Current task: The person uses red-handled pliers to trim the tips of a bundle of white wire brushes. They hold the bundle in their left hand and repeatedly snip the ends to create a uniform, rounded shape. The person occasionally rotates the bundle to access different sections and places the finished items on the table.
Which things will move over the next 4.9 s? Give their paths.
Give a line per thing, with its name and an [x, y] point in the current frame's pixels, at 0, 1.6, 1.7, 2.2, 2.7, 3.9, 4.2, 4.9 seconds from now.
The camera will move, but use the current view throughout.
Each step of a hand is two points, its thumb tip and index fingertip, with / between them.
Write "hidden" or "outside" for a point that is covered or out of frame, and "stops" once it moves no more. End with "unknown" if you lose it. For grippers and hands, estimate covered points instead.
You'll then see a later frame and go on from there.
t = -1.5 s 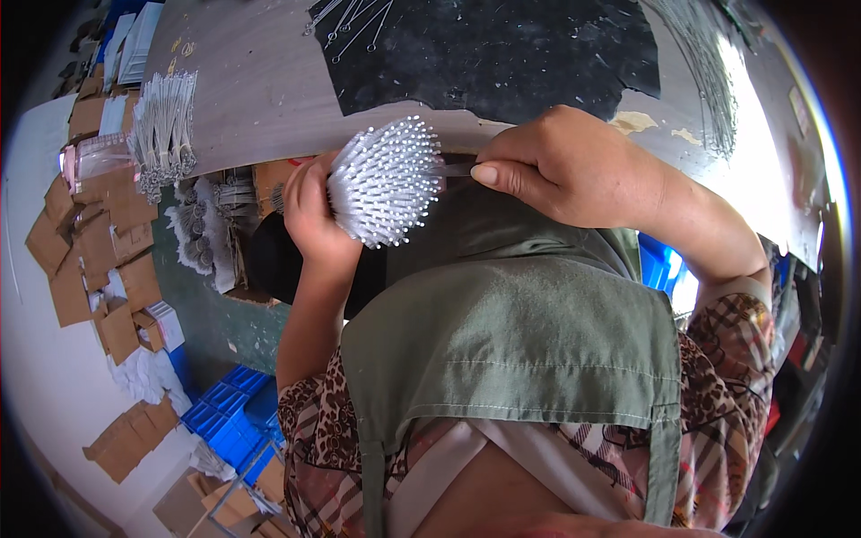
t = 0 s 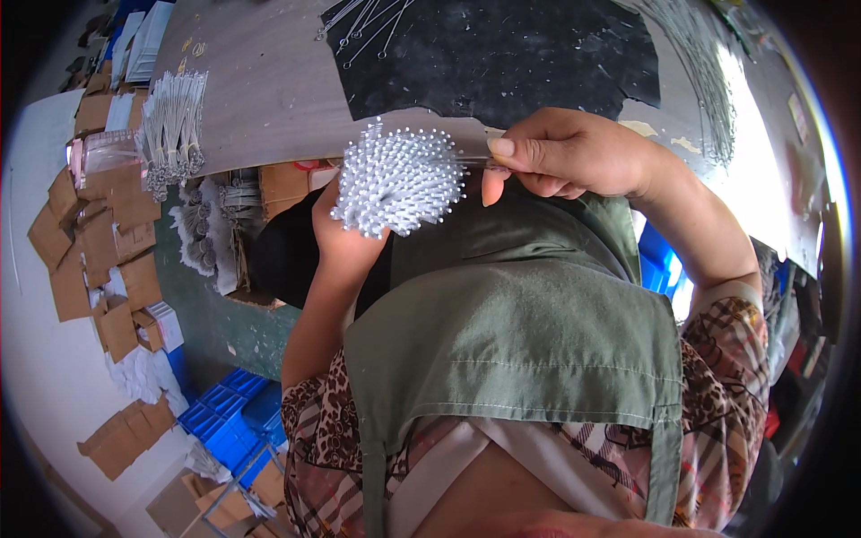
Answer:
bundle of white wire brushes: [397, 180] [409, 177] [410, 176] [413, 170] [406, 166] [449, 155] [457, 155] [458, 163]
red-handled snips: [490, 163] [495, 135] [483, 137] [454, 170] outside outside [449, 35] [412, 98]
left hand: [397, 191]/[379, 155] [421, 194]/[406, 166] [424, 191]/[408, 164] [434, 193]/[412, 166] [437, 203]/[428, 170] [459, 201]/[439, 166] [468, 204]/[451, 168] [472, 208]/[459, 169]
right hand: [493, 149]/[499, 201] [469, 158]/[468, 155] [467, 163]/[469, 150] [477, 164]/[458, 147] [520, 17]/[522, 12] outside/[520, 3] [432, 49]/[446, 60] [406, 102]/[425, 103]

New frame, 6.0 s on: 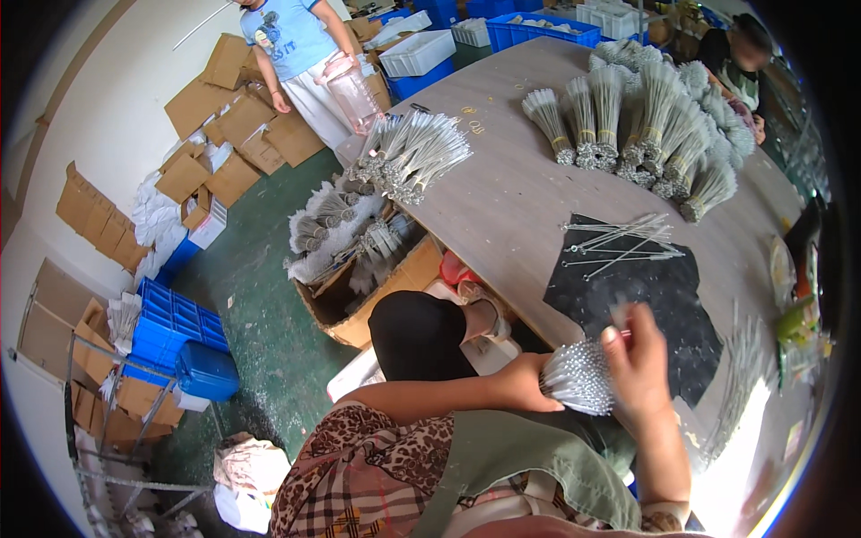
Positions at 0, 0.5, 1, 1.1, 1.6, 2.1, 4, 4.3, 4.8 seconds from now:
bundle of white wire brushes: [577, 378] [569, 367] [565, 366] [568, 365] [569, 365] [576, 362] [552, 316] [530, 327] [533, 347]
red-handled snips: [623, 327] hidden hidden hidden hidden hidden hidden [618, 370] [589, 375]
left hand: [559, 410]/[567, 380] [555, 402]/[565, 365] [554, 397]/[559, 370] [555, 397]/[561, 370] [553, 396]/[565, 362] [562, 395]/[570, 362] [556, 355]/[564, 321] [542, 344]/[550, 328] [539, 349]/[554, 336]

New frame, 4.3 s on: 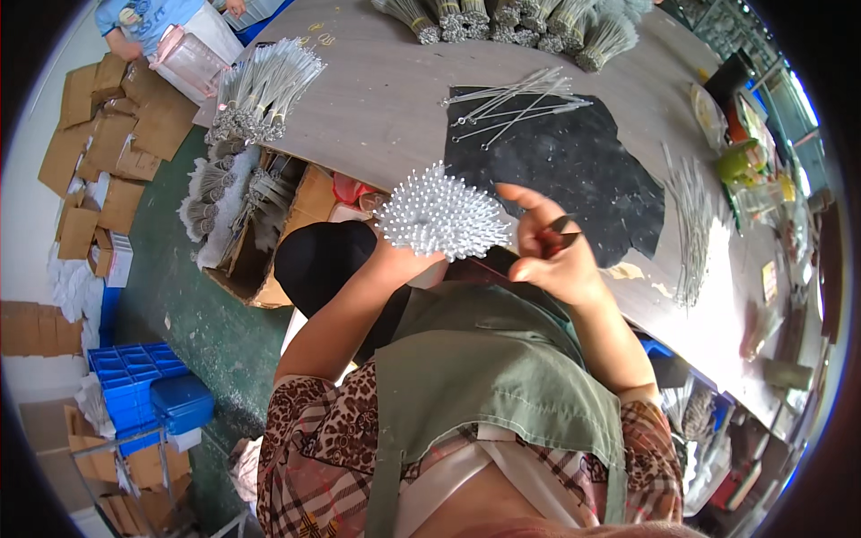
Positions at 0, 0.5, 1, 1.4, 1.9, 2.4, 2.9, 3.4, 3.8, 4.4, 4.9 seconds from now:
bundle of white wire brushes: [440, 217] [449, 237] [444, 225] [441, 224] [440, 225] [439, 236] [430, 232] [428, 225] [457, 251] [489, 235] [491, 232]
red-handled snips: [556, 235] [523, 249] [524, 237] [522, 235] [519, 238] [539, 242] [513, 246] [496, 231] [510, 206] [549, 203] [560, 197]
left hand: [459, 230]/[463, 211] [458, 237]/[470, 218] [469, 249]/[472, 218] [471, 259]/[468, 217] [473, 259]/[472, 219] [462, 247]/[462, 229] [457, 249]/[460, 236] [461, 246]/[462, 222] [460, 275]/[478, 251] [483, 270]/[481, 240] [490, 263]/[488, 226]
right hand: [508, 282]/[504, 193] [478, 282]/[478, 213] [473, 270]/[475, 209] [473, 266]/[475, 211] [471, 269]/[474, 215] [495, 276]/[494, 223] [505, 257]/[500, 234] [515, 244]/[516, 235] [514, 222]/[517, 204] [519, 207]/[522, 205] [529, 199]/[532, 198]

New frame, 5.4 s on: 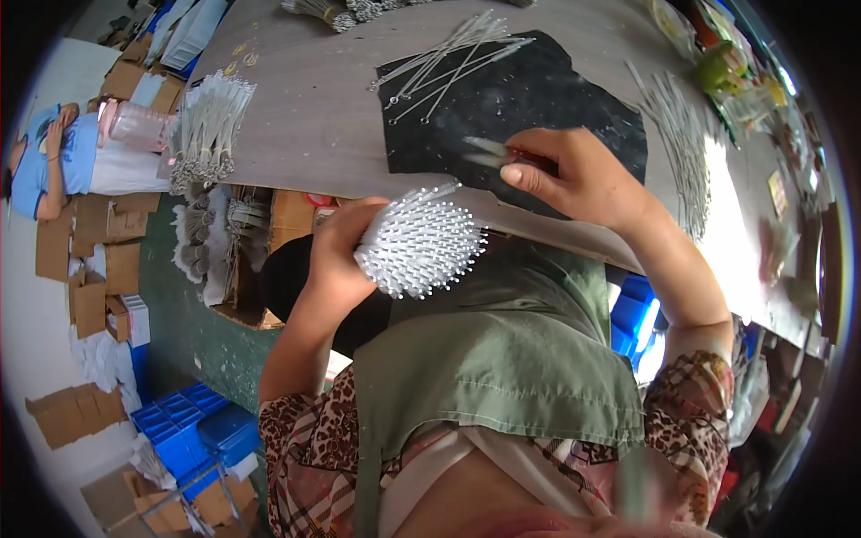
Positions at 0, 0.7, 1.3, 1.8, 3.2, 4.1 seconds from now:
red-handled snips: [509, 156] [502, 193] [499, 178] [499, 179] [473, 181] [494, 152]
left hand: [409, 245]/[399, 215] [390, 244]/[393, 210] [403, 233]/[394, 203] [407, 235]/[397, 207] [415, 237]/[414, 211] [401, 243]/[420, 203]
right hand: [507, 169]/[511, 157] [523, 200]/[525, 176] [516, 182]/[517, 176] [512, 183]/[513, 178] [469, 209]/[465, 199] [466, 177]/[467, 177]

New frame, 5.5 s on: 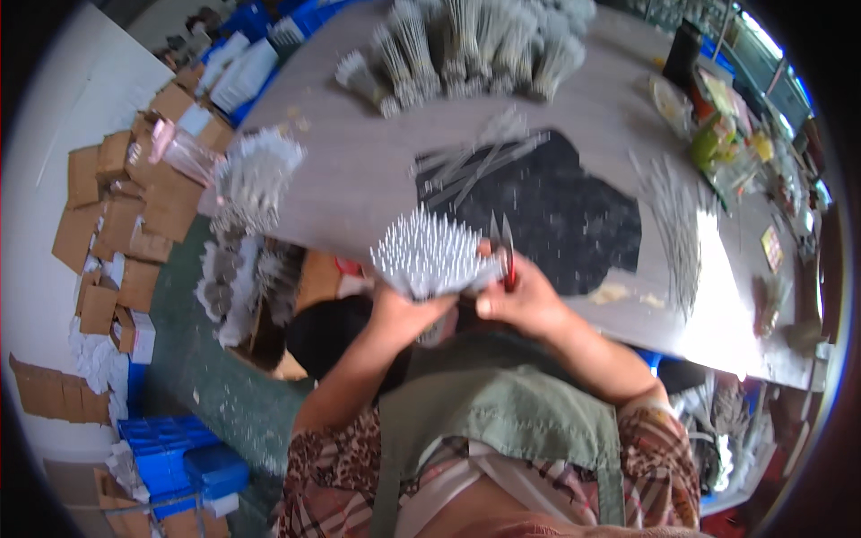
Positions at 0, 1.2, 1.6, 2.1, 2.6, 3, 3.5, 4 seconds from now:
bundle of white wire brushes: [430, 257] [428, 301] [436, 301] [437, 296] [444, 301] [436, 312] [438, 313] [437, 294]
red-handled snips: [506, 253] [484, 279] [487, 279] [487, 277] [494, 272] [494, 320] [492, 318] [499, 293]
left hand: [454, 295]/[450, 262] [442, 309]/[443, 288] [440, 306]/[442, 284] [438, 303]/[440, 283] [439, 306]/[437, 286] [417, 308]/[425, 285] [417, 306]/[428, 285] [428, 301]/[423, 279]
right hand: [476, 309]/[469, 250] [460, 328]/[448, 281] [461, 327]/[451, 281] [462, 323]/[453, 279] [499, 291]/[488, 276] [503, 327]/[512, 317] [504, 323]/[515, 318] [509, 299]/[510, 295]

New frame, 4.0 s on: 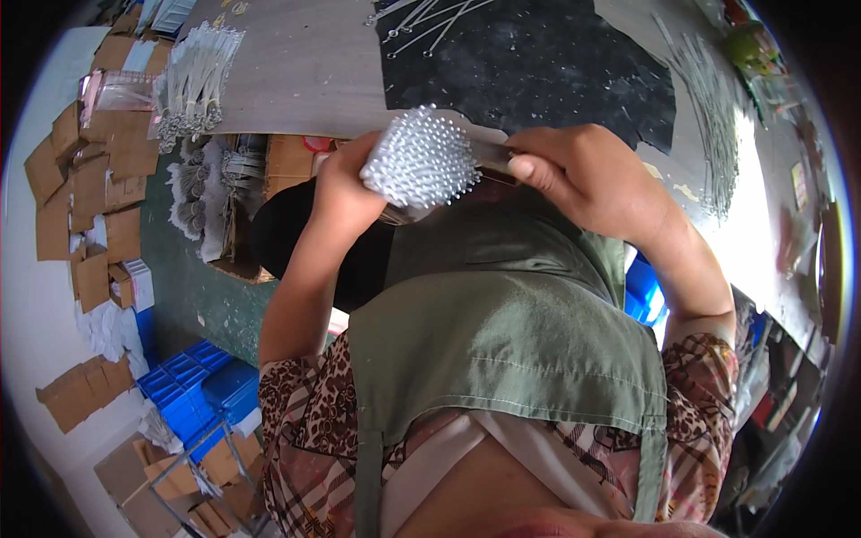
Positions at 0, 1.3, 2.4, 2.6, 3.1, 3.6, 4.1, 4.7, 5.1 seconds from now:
bundle of white wire brushes: [417, 160] [458, 134] [474, 116] [479, 115] [478, 117] [467, 119] [465, 120] [452, 123] [453, 124]
red-handled snips: [500, 156] [534, 26] [561, 19] [568, 25] [571, 20] [570, 22] [572, 21] [565, 25] [565, 25]
left hand: [406, 170]/[398, 143] [491, 151]/[496, 129] [501, 133]/[505, 120] [511, 138]/[514, 121] [513, 139]/[514, 120] [497, 135]/[500, 118] [491, 136]/[497, 120] [483, 145]/[484, 130] [485, 145]/[486, 131]
right hand: [516, 165]/[516, 160] [522, 64]/[507, 45] [522, 37]/[538, 53] [530, 36]/[542, 52] [533, 44]/[530, 39] [528, 48]/[527, 42] [535, 54]/[532, 44] [531, 52]/[518, 44] [530, 55]/[518, 47]

